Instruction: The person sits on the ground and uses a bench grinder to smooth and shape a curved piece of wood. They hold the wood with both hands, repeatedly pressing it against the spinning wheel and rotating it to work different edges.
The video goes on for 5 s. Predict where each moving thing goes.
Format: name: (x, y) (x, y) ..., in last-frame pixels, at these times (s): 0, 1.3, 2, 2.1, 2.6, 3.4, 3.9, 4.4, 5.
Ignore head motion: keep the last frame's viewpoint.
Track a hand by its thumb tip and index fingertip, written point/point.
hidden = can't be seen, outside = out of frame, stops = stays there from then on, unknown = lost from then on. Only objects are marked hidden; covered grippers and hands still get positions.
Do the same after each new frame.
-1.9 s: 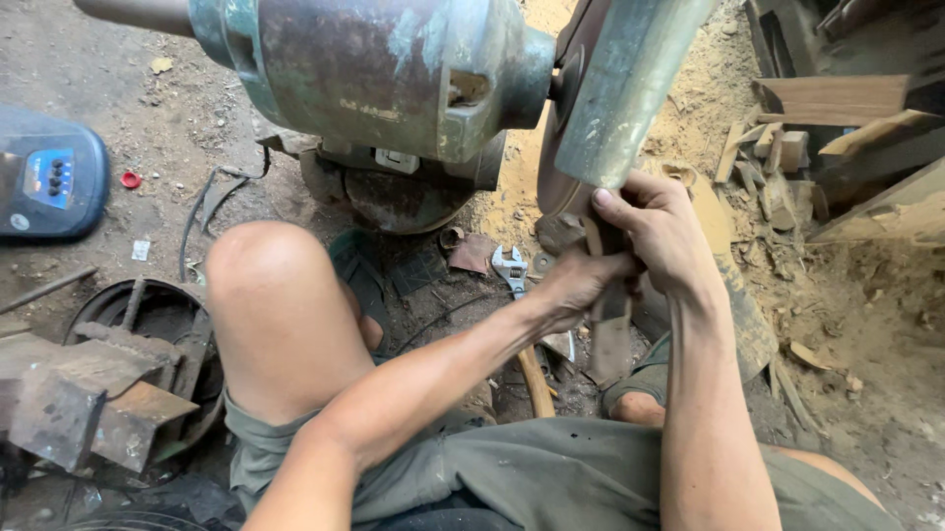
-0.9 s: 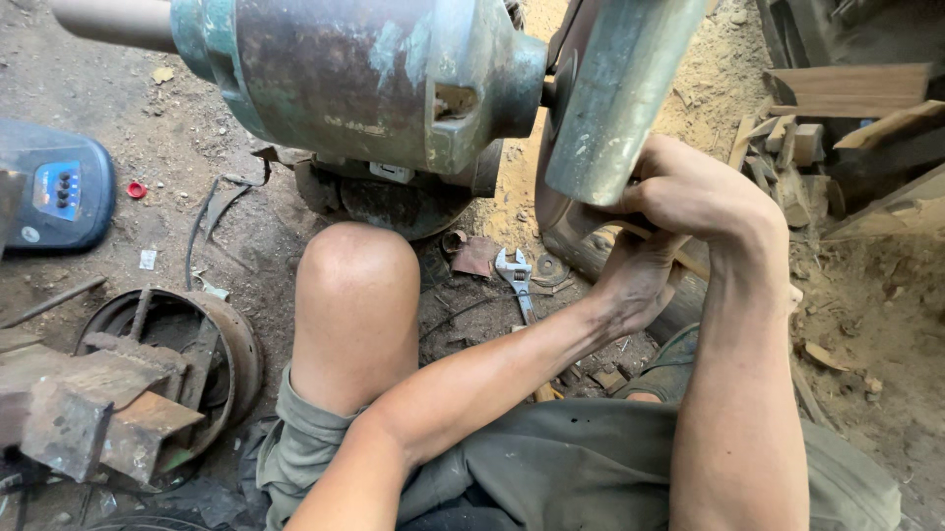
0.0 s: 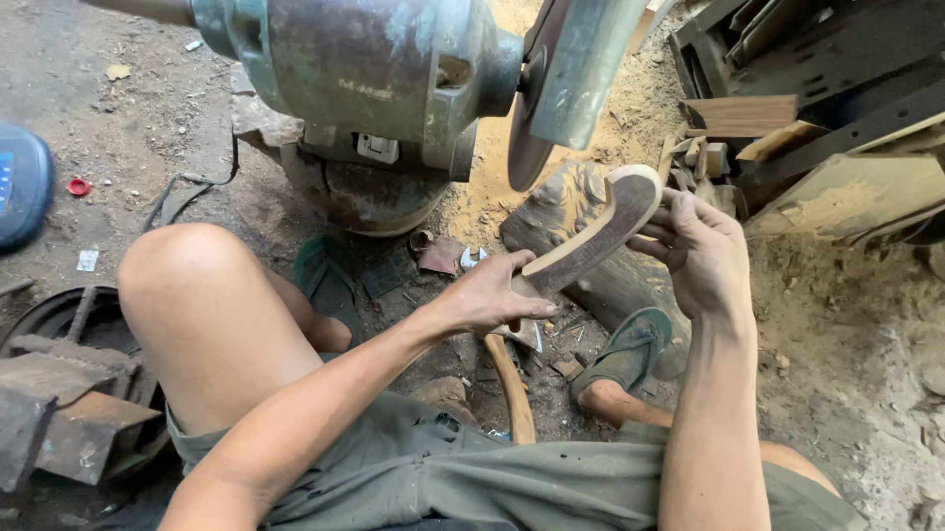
curved wooden handle with dark inlay: (591, 243) (596, 293) (604, 255) (600, 245) (581, 193) (561, 198) (553, 205) (539, 212) (529, 218)
left hand: (554, 312)/(545, 266) (526, 319)/(527, 319) (527, 308)/(528, 287) (526, 297)/(532, 278) (518, 253)/(524, 230) (522, 213)/(537, 200) (516, 210)/(530, 199) (509, 216)/(521, 210) (492, 243)/(504, 235)
right hand: (684, 191)/(646, 186) (577, 297)/(574, 301) (634, 257)/(602, 242) (629, 244)/(604, 230) (605, 189)/(593, 161) (595, 155)/(583, 142) (581, 153)/(580, 137) (572, 158)/(566, 146) (556, 183)/(542, 171)

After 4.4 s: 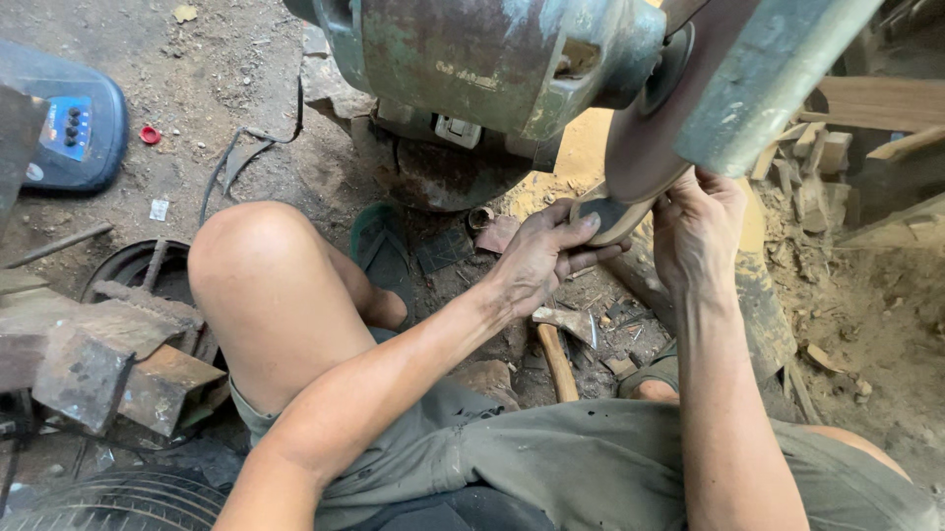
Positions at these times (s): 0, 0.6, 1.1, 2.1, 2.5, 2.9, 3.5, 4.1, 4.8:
curved wooden handle with dark inlay: (628, 215) (614, 220) (612, 218) (696, 167) (637, 194) (623, 199) (618, 203) (614, 215) (643, 213)
left hand: (594, 217)/(603, 209) (570, 244)/(580, 235) (551, 271)/(567, 264) (600, 249)/(585, 210) (615, 230)/(603, 194) (615, 228)/(595, 203) (611, 241)/(585, 233) (581, 280)/(563, 258) (619, 247)/(610, 242)
right hand: (680, 160)/(672, 144) (653, 187)/(637, 169) (631, 223)/(622, 197) (663, 202)/(682, 161) (673, 170)/(678, 139) (667, 159)/(665, 144) (649, 170)/(644, 149) (628, 217)/(630, 181) (672, 176)/(662, 156)

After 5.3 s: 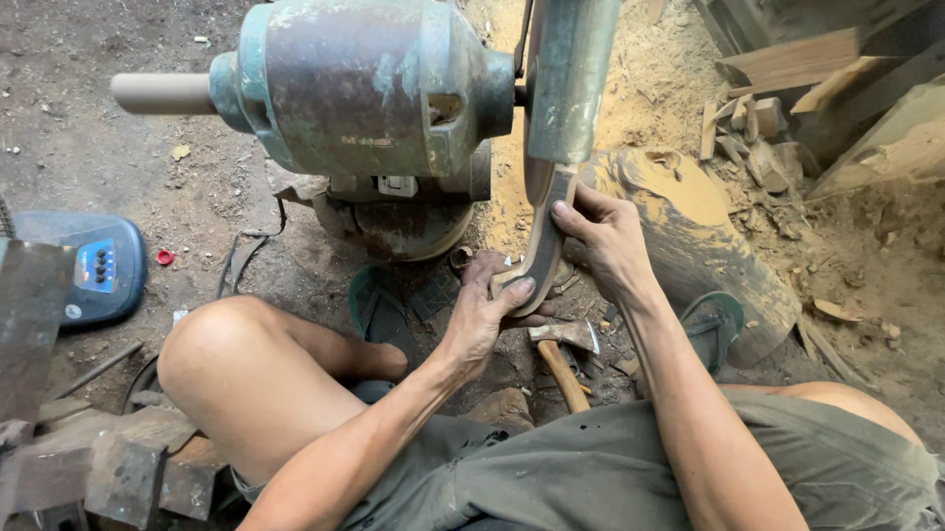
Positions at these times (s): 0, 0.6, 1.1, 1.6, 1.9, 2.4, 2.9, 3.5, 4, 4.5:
curved wooden handle with dark inlay: (549, 221) (572, 241) (556, 250) (553, 248) (552, 255) (556, 225) (550, 218) (535, 229) (536, 230) (545, 240)
left hand: (527, 281)/(528, 260) (536, 311)/(536, 305) (558, 289)/(546, 256) (560, 287)/(550, 259) (557, 290)/(560, 262) (560, 280)/(536, 249) (561, 258)/(536, 218) (559, 252)/(543, 215) (559, 254)/(542, 219) (561, 260)/(559, 242)
right hand: (555, 208)/(550, 181) (577, 243)/(574, 220) (566, 260)/(567, 231) (580, 247)/(569, 237) (575, 246)/(573, 219) (568, 242)/(563, 204) (558, 221)/(555, 182) (548, 214)/(545, 183) (546, 213)/(544, 183) (564, 227)/(561, 191)

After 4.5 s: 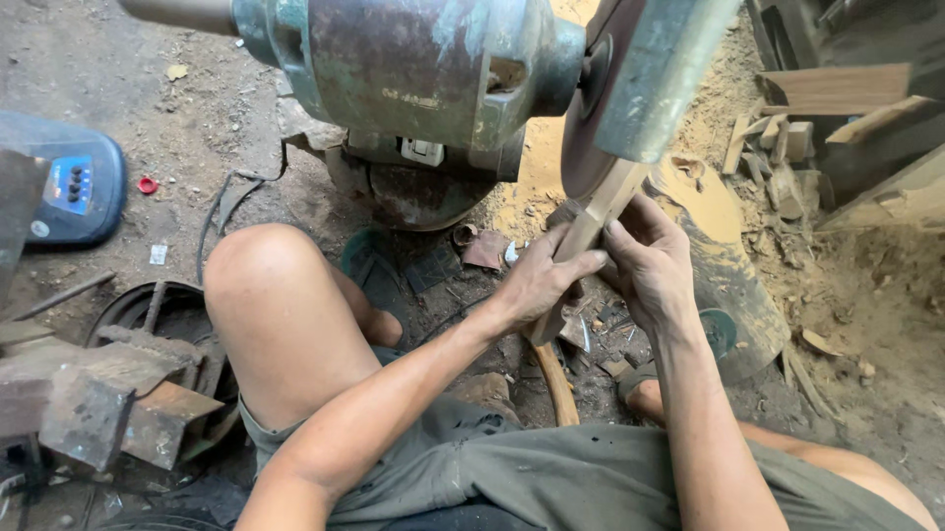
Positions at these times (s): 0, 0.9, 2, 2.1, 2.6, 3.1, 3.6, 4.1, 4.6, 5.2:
curved wooden handle with dark inlay: (585, 233) (574, 228) (577, 233) (577, 233) (573, 236) (557, 251) (503, 280) (504, 299) (498, 321) (486, 370)
hatchet with wooden handle: (554, 372) (554, 372) (554, 372) (554, 372) (554, 372) (554, 372) (562, 366) (552, 342) (513, 304) (538, 354)
left hand: (601, 257)/(597, 236) (604, 240)/(600, 235) (605, 241)/(598, 247) (603, 240)/(595, 250) (605, 242)/(596, 256) (582, 253)/(582, 249) (515, 298)/(484, 264) (500, 342)/(513, 296) (530, 281)/(524, 275) (453, 256)/(447, 263)
right hand: (611, 223)/(613, 183) (602, 212)/(609, 173) (598, 209)/(604, 173) (597, 212)/(601, 176) (597, 212)/(600, 178) (602, 226)/(601, 210) (563, 381)/(575, 374) (553, 333)/(534, 327) (576, 330)/(584, 327) (630, 325)/(590, 307)

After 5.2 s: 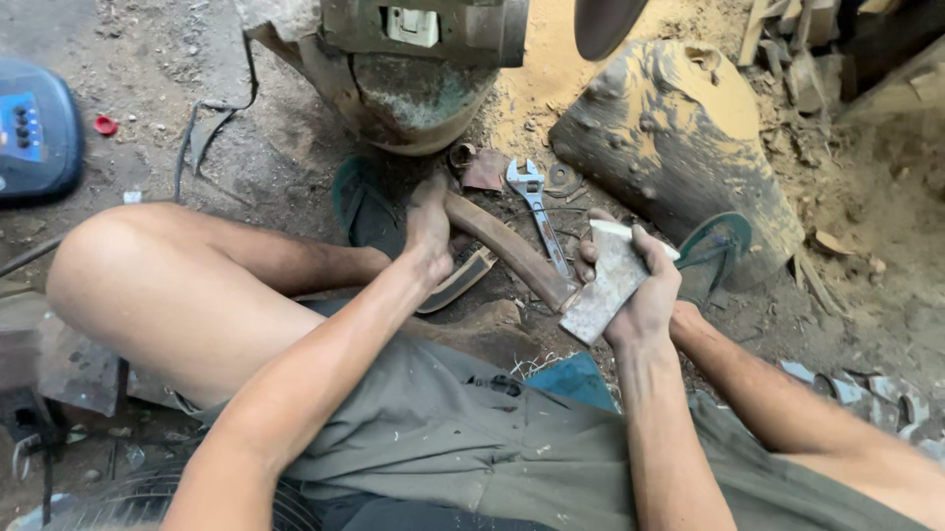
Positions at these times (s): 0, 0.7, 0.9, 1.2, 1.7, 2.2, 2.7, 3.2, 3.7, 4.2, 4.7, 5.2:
curved wooden handle with dark inlay: (458, 280) (458, 280) (458, 280) (458, 280) (458, 280) (458, 280) (458, 280) (458, 280) (473, 255) (505, 241) (573, 198) (571, 207)
hatchet with wooden handle: (539, 273) (569, 316) (559, 312) (557, 320) (563, 320) (568, 319) (561, 319) (542, 276) (621, 223) (732, 251) (635, 251) (540, 267)
left hand: (440, 178)/(435, 189) (501, 293)/(489, 217) (524, 304)/(551, 273) (529, 314)/(561, 286) (553, 324)/(574, 293) (526, 314)/(566, 289) (531, 317)/(560, 291) (532, 291)/(555, 255) (473, 262)/(468, 245) (514, 259)/(503, 229) (576, 209)/(588, 187) (595, 224)/(598, 201)
right hand: (638, 232)/(593, 217) (666, 247)/(615, 228) (651, 251)/(604, 232) (646, 234)/(594, 235) (700, 254)/(620, 254) (698, 257)/(620, 250) (697, 257)/(611, 245) (629, 260)/(606, 259) (643, 258)/(641, 254) (820, 254)/(794, 244) (617, 234)/(641, 224) (593, 229)/(594, 220)

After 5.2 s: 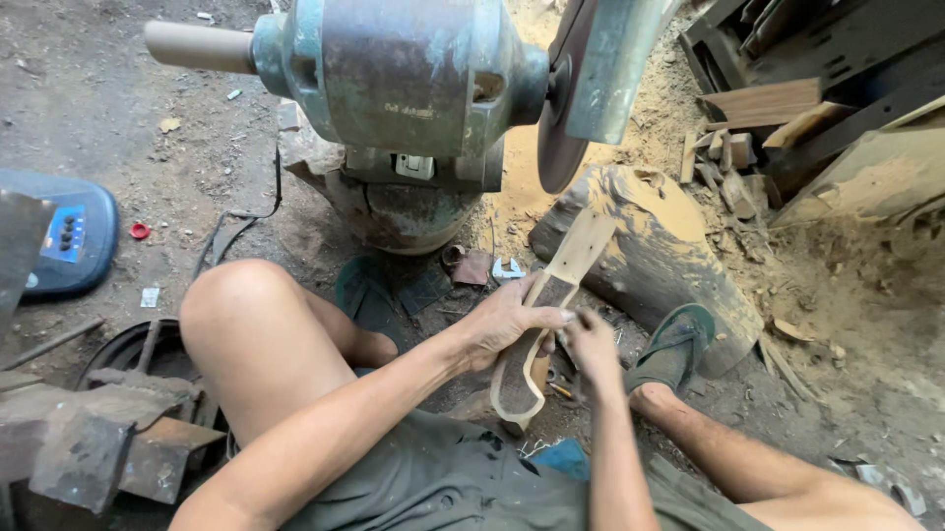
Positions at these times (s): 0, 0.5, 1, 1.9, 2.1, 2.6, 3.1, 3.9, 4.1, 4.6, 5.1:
curved wooden handle with dark inlay: (549, 302) (572, 275) (546, 222) (528, 192) (528, 192) (526, 194) (524, 210) (570, 246) (573, 251) (575, 247) (600, 233)
left hand: (569, 314)/(569, 296) (578, 291)/(582, 283) (570, 273)/(566, 256) (560, 245)/(557, 229) (561, 246)/(557, 230) (556, 253)/(551, 233) (555, 266)/(551, 250) (564, 296)/(573, 278) (561, 294)/(573, 279) (548, 256)/(564, 276) (550, 282)/(561, 271)
right hand: (566, 317)/(566, 309) (600, 238)/(589, 206) (574, 218)/(566, 191) (562, 192)/(555, 168) (560, 190)/(556, 166) (555, 197)/(553, 172) (553, 213)/(549, 185) (614, 237)/(605, 204) (613, 235)/(605, 202) (647, 227)/(639, 208) (685, 225)/(677, 206)

